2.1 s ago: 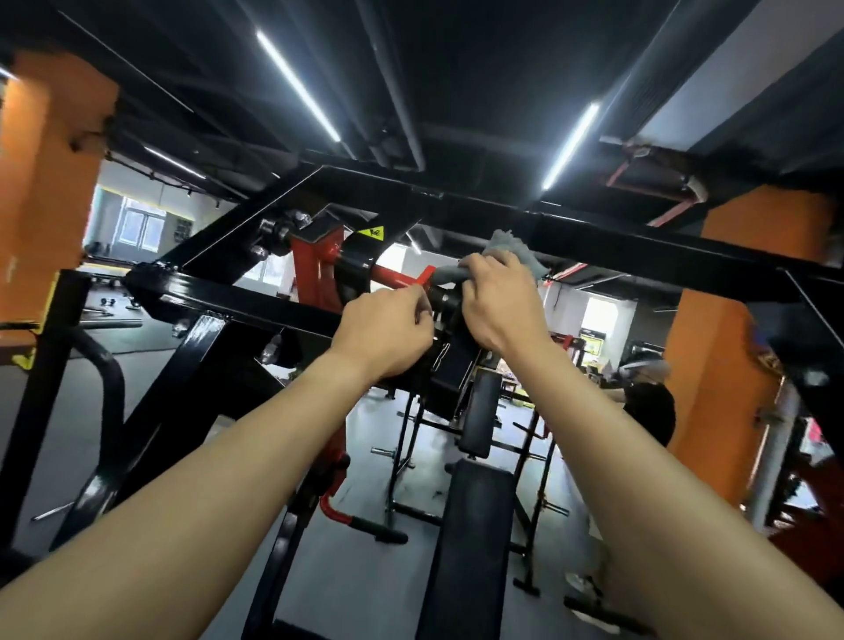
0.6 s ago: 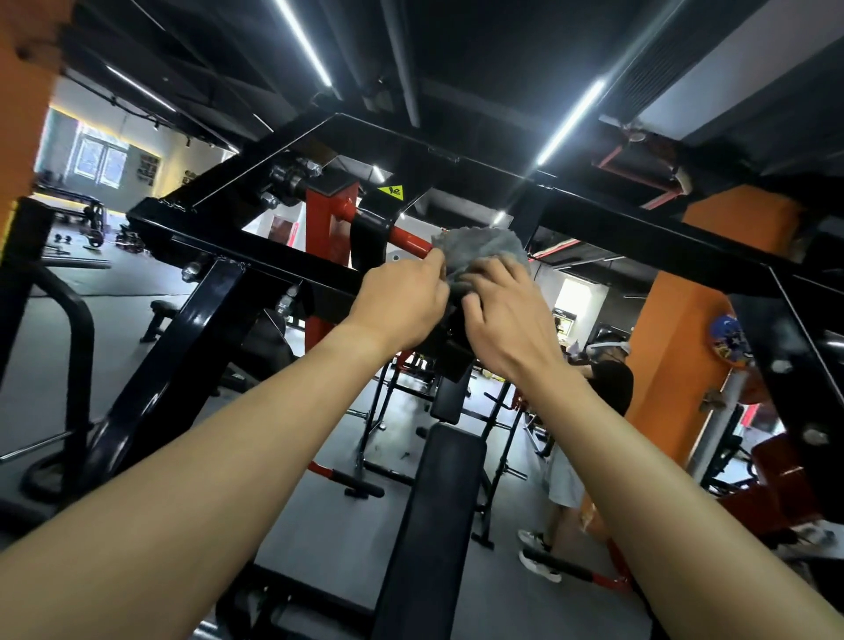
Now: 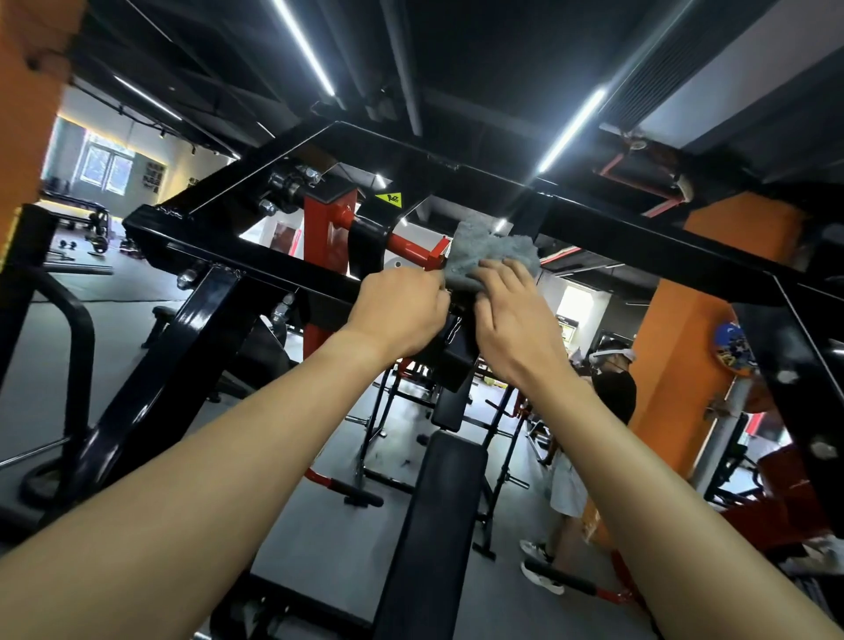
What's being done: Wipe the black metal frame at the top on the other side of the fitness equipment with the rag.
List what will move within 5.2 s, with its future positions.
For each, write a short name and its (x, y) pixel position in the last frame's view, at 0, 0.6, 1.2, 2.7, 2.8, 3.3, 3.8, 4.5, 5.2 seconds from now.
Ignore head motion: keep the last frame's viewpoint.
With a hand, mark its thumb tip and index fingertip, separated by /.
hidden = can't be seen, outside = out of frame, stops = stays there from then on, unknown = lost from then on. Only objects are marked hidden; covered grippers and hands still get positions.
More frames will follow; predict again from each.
gray rag: (485, 252) (504, 234) (501, 246) (311, 170) (270, 141) (274, 148) (299, 139) (269, 170) (249, 190)
left hand: (440, 281)/(435, 288) (438, 280)/(434, 295) (436, 278)/(433, 294) (274, 205)/(288, 209) (237, 200)/(249, 197) (235, 166)/(233, 172) (249, 172)/(240, 175) (237, 170)/(236, 180) (236, 169)/(235, 177)
right hand: (484, 287)/(475, 271) (479, 255)/(480, 260) (471, 275)/(473, 253) (338, 175)/(343, 175) (287, 159)/(292, 144) (268, 188)/(284, 164) (302, 166)/(307, 162) (264, 199)/(254, 203) (262, 216)/(236, 206)

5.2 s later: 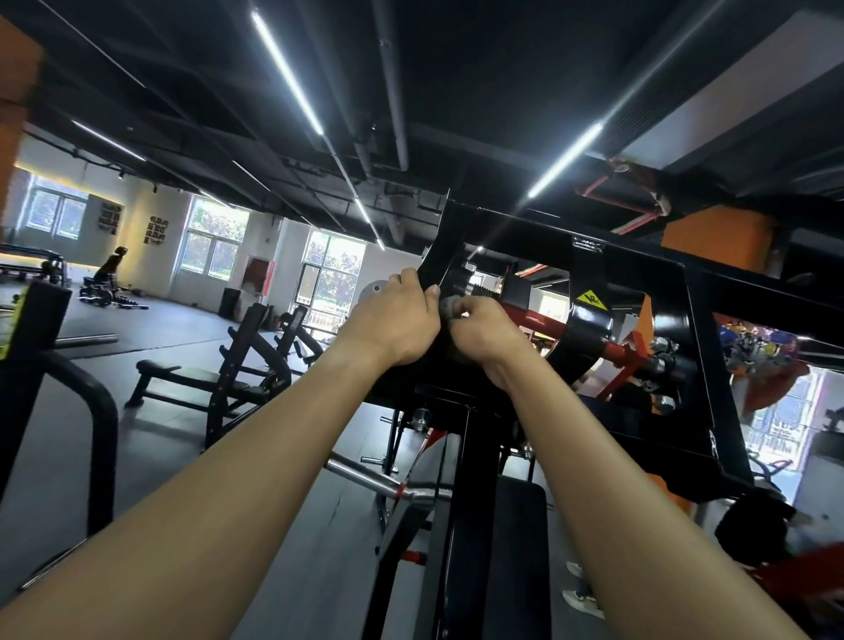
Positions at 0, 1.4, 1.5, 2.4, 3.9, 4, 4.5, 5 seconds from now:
gray rag: (451, 307) (466, 256) (467, 255) (479, 246) (447, 279) (438, 298) (430, 343) (423, 342)
left hand: (432, 285)/(411, 287) (434, 282)/(417, 284) (434, 281)/(417, 283) (449, 268)/(413, 264) (407, 283)/(404, 287) (397, 291)/(389, 296) (375, 316)/(376, 330) (368, 327)/(373, 340)
right hand: (460, 332)/(445, 329) (468, 267)/(469, 273) (474, 262)/(469, 272) (502, 226)/(495, 226) (473, 263)/(448, 268) (460, 284)/(438, 295) (436, 337)/(437, 370) (418, 338)/(441, 374)

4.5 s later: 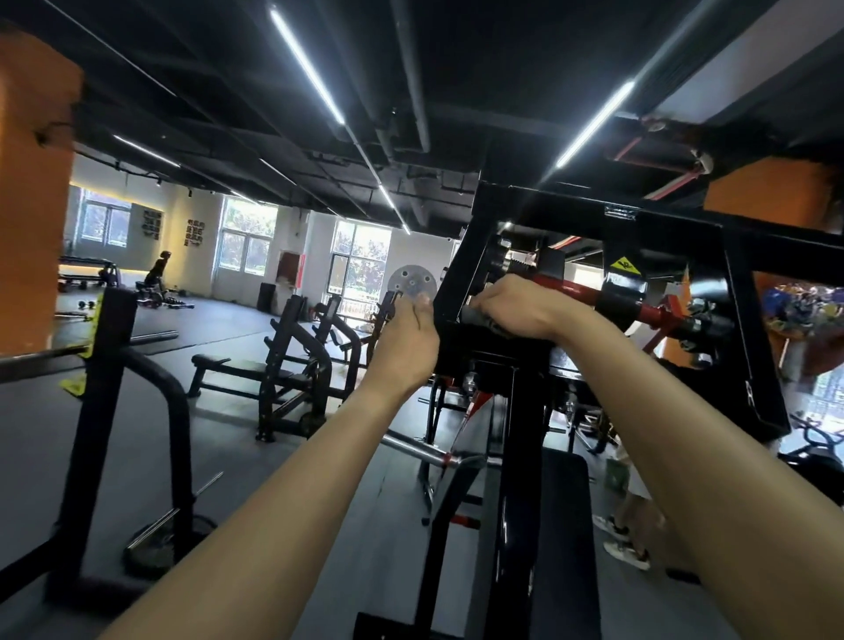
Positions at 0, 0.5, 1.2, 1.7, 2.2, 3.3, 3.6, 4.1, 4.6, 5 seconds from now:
gray rag: (475, 315) (469, 314) hidden hidden (398, 325) (551, 409) (547, 408) (554, 417) (542, 421) (530, 425)
left hand: (424, 294)/(424, 308) (419, 304)/(422, 317) (368, 345)/(385, 335) (363, 365)/(385, 360) (393, 365)/(414, 366) (543, 422)/(499, 410) (529, 427)/(507, 427) (534, 423)/(505, 425) (535, 421)/(495, 412) (493, 383)/(508, 408)
right hand: (480, 310)/(483, 338) (463, 311)/(486, 342) (402, 319)/(394, 327) (395, 310)/(399, 323) (398, 305)/(387, 317) (563, 404)/(563, 390) (562, 403)/(560, 390) (557, 415)/(548, 410) (562, 420)/(551, 396) (543, 397)/(549, 390)

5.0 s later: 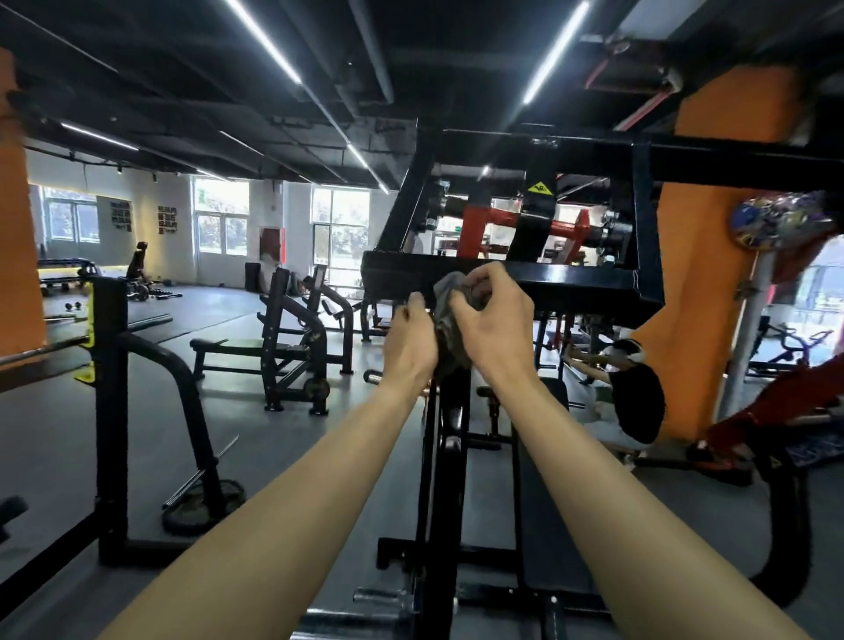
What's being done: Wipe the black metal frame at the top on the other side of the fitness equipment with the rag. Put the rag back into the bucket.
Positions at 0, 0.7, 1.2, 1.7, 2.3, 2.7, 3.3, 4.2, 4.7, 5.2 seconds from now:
gray rag: (450, 314) (429, 307) (423, 321) (426, 330) (569, 356) outside hidden hidden hidden hidden
left hand: (420, 288)/(443, 311) (427, 296)/(434, 319) (435, 309)/(436, 320) (431, 315)/(436, 330) (561, 320)/(565, 360) outside unknown
right hand: (458, 292)/(461, 286) (438, 284)/(444, 282) (431, 296)/(435, 301) (436, 301)/(431, 302) (603, 343)/(583, 347) outside unknown

